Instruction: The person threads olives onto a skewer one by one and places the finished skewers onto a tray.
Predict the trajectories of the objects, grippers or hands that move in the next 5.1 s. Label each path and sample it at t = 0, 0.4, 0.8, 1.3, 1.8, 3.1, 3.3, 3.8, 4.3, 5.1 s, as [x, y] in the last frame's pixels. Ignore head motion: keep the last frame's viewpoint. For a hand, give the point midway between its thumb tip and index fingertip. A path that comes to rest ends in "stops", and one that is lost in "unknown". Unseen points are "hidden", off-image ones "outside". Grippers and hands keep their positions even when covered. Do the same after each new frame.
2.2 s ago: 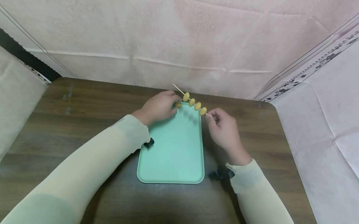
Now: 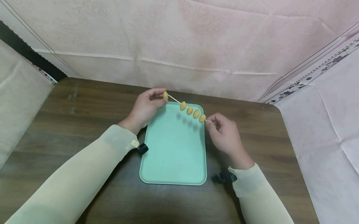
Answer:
wooden skewer with olives: [196, 114] [194, 115] [194, 115] [194, 115] [192, 116] [192, 115] [191, 115] [189, 120] [187, 130] [180, 132]
yellow-green olive: [165, 95] [163, 93] [162, 93] [162, 93] [164, 96] [172, 100] [173, 101] [172, 108] [175, 117] [176, 114]
left hand: [166, 95] [163, 93] [162, 93] [162, 93] [164, 96] [172, 100] [173, 102] [173, 108] [174, 115] [171, 116]
right hand: [205, 122] [204, 122] [205, 123] [204, 123] [202, 123] [201, 123] [201, 123] [198, 129] [194, 143] [187, 147]

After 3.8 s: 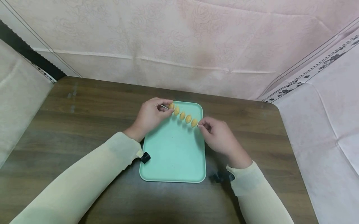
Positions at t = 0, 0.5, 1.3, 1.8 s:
wooden skewer with olives: [188, 119] [186, 128] [179, 131] [179, 130]
yellow-green olive: [171, 107] [174, 115] [175, 113] [176, 112]
left hand: [172, 107] [174, 114] stops
right hand: [197, 127] [193, 141] [186, 145] [184, 145]

